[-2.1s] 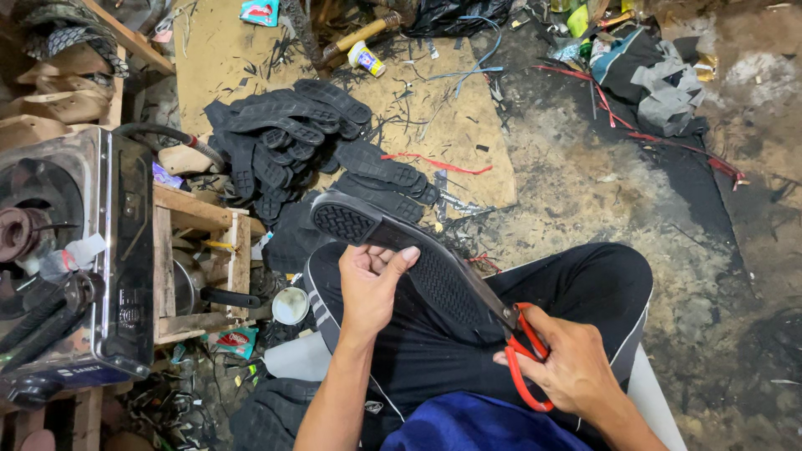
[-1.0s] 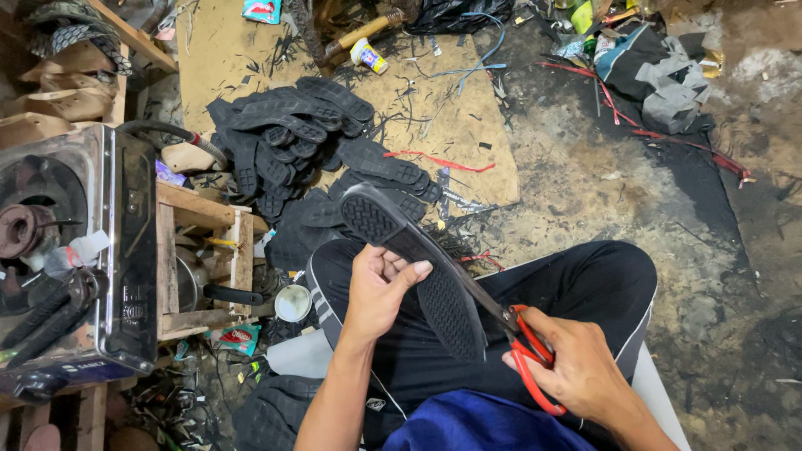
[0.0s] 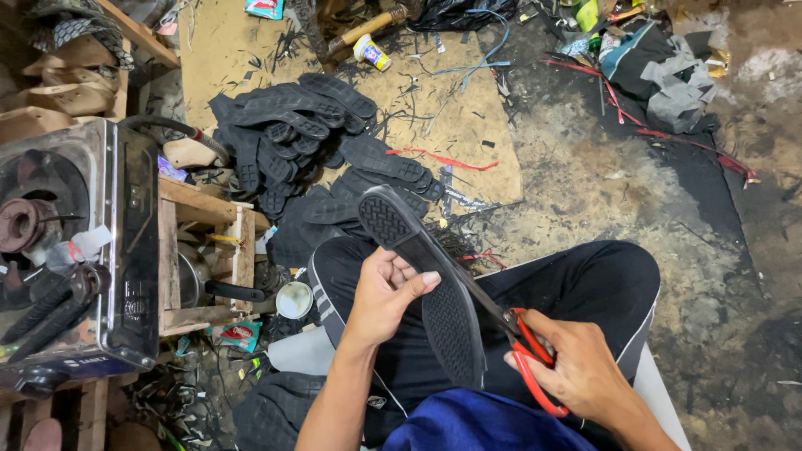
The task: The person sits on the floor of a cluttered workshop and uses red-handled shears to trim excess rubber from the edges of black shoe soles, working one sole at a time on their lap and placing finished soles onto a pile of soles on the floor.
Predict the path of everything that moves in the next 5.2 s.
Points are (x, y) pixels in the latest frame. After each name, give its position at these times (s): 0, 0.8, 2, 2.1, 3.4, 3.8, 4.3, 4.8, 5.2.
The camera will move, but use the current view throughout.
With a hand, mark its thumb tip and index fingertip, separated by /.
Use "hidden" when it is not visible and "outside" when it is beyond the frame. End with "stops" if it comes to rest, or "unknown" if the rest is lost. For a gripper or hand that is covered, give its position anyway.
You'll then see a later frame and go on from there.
red-handled shears: (511, 323) (504, 310) (491, 308) (487, 311) (483, 308) (481, 303) (473, 289) (485, 296) (498, 305)
black rubber shoe sole: (429, 276) (456, 301) (447, 311) (438, 293) (440, 312) (442, 312) (436, 299) (418, 289) (416, 273)
left hand: (432, 276)/(429, 247) (459, 305)/(452, 264) (416, 264)/(413, 239) (407, 265)/(403, 242) (407, 272)/(402, 243) (413, 279)/(409, 252) (424, 284)/(423, 263) (414, 276)/(415, 248) (408, 278)/(417, 247)
right hand: (510, 359)/(516, 323) (507, 340)/(515, 302) (491, 341)/(506, 298) (496, 348)/(503, 301) (485, 343)/(498, 302) (478, 337)/(500, 304) (466, 331)/(492, 284) (484, 335)/(512, 297) (502, 346)/(525, 304)

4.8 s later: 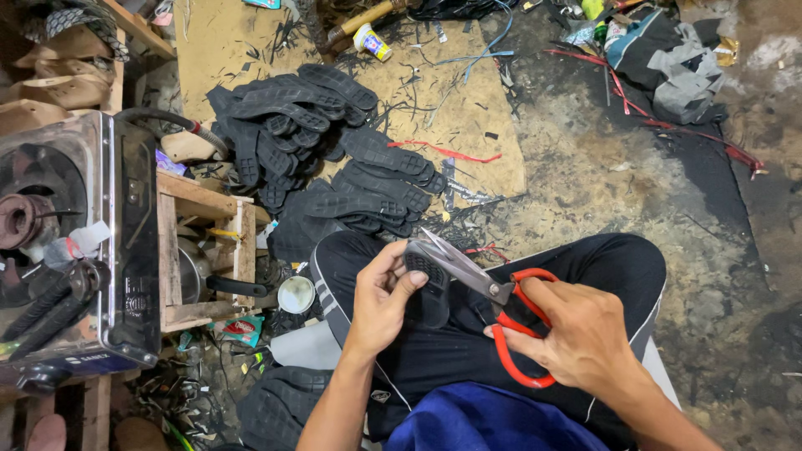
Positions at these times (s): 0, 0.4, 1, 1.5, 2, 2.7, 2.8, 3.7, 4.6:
red-handled shears: (499, 293) (512, 302) (519, 304) (539, 306) (564, 279) (496, 288) (495, 288) (518, 297) (507, 329)
black rubber shoe sole: (429, 286) (427, 270) (444, 280) (449, 272) (387, 115) (385, 233) (387, 235) (383, 207) (388, 250)
left hand: (425, 273)/(425, 243) (419, 275)/(427, 243) (432, 283)/(446, 251) (427, 277)/(450, 246) (406, 219)/(373, 182) (425, 263)/(379, 218) (428, 266)/(383, 221) (427, 269)/(386, 203) (410, 268)/(399, 245)
right hand: (498, 334)/(526, 295) (516, 344)/(540, 302) (524, 348)/(546, 299) (544, 349)/(567, 301) (541, 315)/(564, 316) (475, 333)/(511, 278) (470, 332)/(509, 276) (502, 324)/(537, 329) (500, 363)/(519, 334)

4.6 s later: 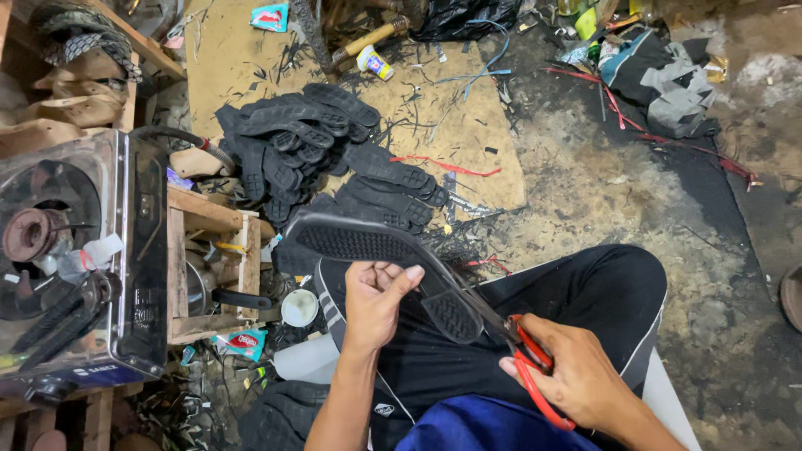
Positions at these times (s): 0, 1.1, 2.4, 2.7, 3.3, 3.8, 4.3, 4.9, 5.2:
red-handled shears: (510, 332) (505, 334) (495, 301) (505, 304) (489, 314) (492, 313) (494, 315) (511, 309) (505, 300)
black rubber shoe sole: (395, 257) (427, 278) (448, 308) (435, 303) (423, 284) (433, 296) (443, 317) (431, 303) (437, 291)
left hand: (416, 273)/(405, 252) (423, 279)/(418, 256) (445, 301)/(446, 280) (433, 298)/(432, 281) (418, 280)/(414, 251) (426, 284)/(424, 259) (430, 292)/(430, 266) (416, 278)/(415, 257) (431, 289)/(429, 270)
right hand: (503, 365)/(522, 337) (500, 349)/(502, 359) (487, 330)/(511, 307) (496, 337)/(508, 298) (476, 345)/(498, 305) (479, 349)/(495, 302) (483, 349)/(507, 315) (498, 338)/(525, 323) (496, 343)/(520, 287)

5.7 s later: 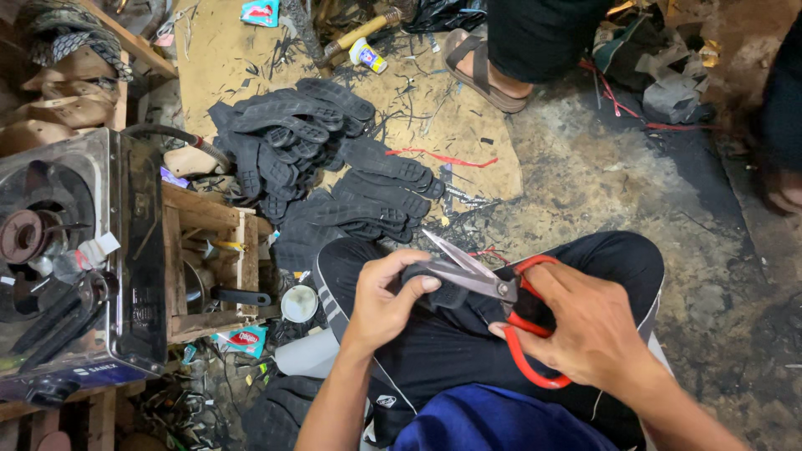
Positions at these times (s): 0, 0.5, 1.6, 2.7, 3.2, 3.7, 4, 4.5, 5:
red-handled shears: (505, 291) (529, 303) (507, 286) (488, 285) (493, 292) (486, 295) (484, 297) (505, 297) (501, 306)
black rubber shoe sole: (436, 283) (445, 286) (411, 236) (404, 233) (392, 230) (401, 235) (405, 241) (386, 242) (394, 250)
left hand: (434, 279)/(433, 262) (439, 285)/(442, 267) (426, 251)/(402, 217) (434, 261)/(396, 219) (428, 264)/(389, 214) (431, 268)/(401, 221) (429, 268)/(399, 219) (402, 249)/(378, 210) (402, 253)/(399, 232)
right hand: (497, 331)/(526, 284) (524, 350)/(563, 308) (494, 320)/(517, 286) (473, 324)/(504, 287) (482, 336)/(504, 297) (470, 332)/(502, 296) (469, 335)/(499, 308) (489, 325)/(516, 324) (486, 338)/(513, 323)

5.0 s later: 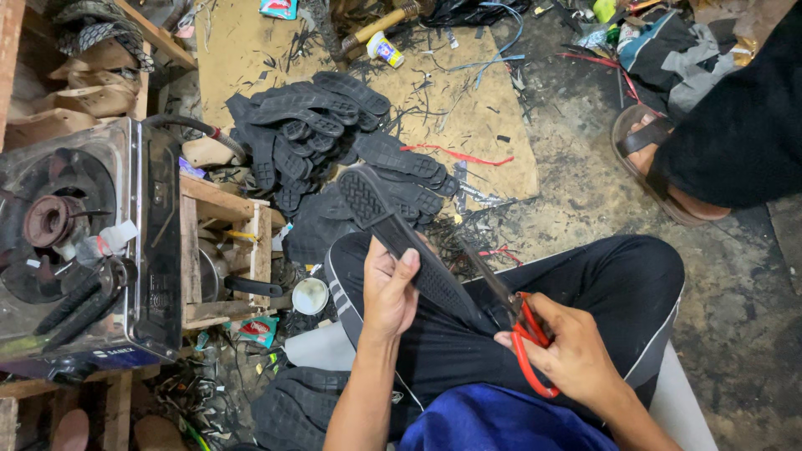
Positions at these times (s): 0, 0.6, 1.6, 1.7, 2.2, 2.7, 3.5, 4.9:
red-handled shears: (515, 308) (498, 312) (521, 280) (514, 284) (530, 289) (522, 273) (521, 255) (540, 256)
black rubber shoe sole: (407, 247) (410, 258) (466, 287) (469, 289) (463, 264) (466, 270) (417, 254) hidden
left hand: (416, 251)/(413, 229) (420, 259)/(398, 219) (439, 269)/(396, 212) (441, 263)/(418, 211) (447, 259)/(430, 216) (451, 270)/(438, 227) (423, 255)/(408, 222) (357, 225)/(351, 204)
right hand: (498, 339)/(526, 325) (490, 340)/(501, 307) (492, 322)/(500, 302) (487, 327)/(498, 309) (510, 317)/(514, 297) (512, 300)/(545, 270) (502, 278)/(498, 268) (514, 263)/(520, 264)

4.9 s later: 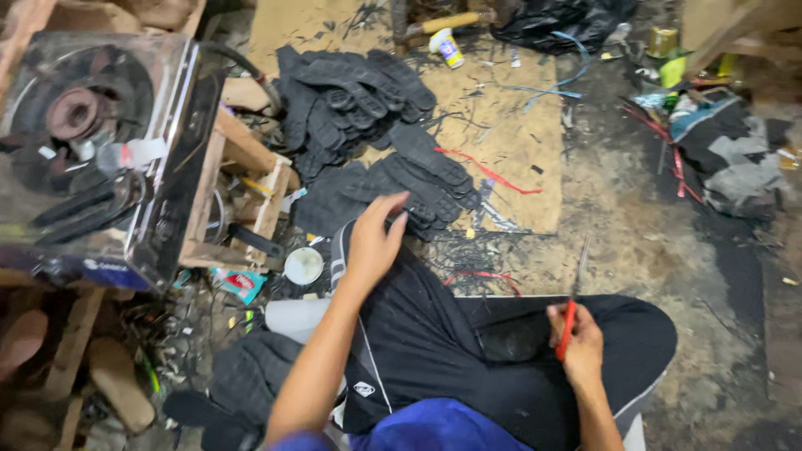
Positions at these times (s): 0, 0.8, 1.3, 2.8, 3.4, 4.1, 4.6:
red-handled shears: (573, 298) (583, 285) (595, 305) (552, 349) (545, 352) (548, 342) (541, 363)
black rubber shoe sole: (430, 157) (435, 153) (465, 154) (462, 268) (469, 294) (484, 317) (462, 304)
left hand: (407, 215)/(408, 193) (475, 154)/(504, 123) (505, 143)/(503, 99) (496, 262)/(494, 225) (504, 280)/(506, 240) (517, 304)/(513, 245) (479, 259)/(480, 227)
right hand: (546, 298)/(549, 299) (554, 276)/(562, 280) (568, 299)/(578, 301) (540, 381)/(554, 364) (540, 369)/(559, 372) (538, 355)/(539, 358) (540, 385)/(549, 382)

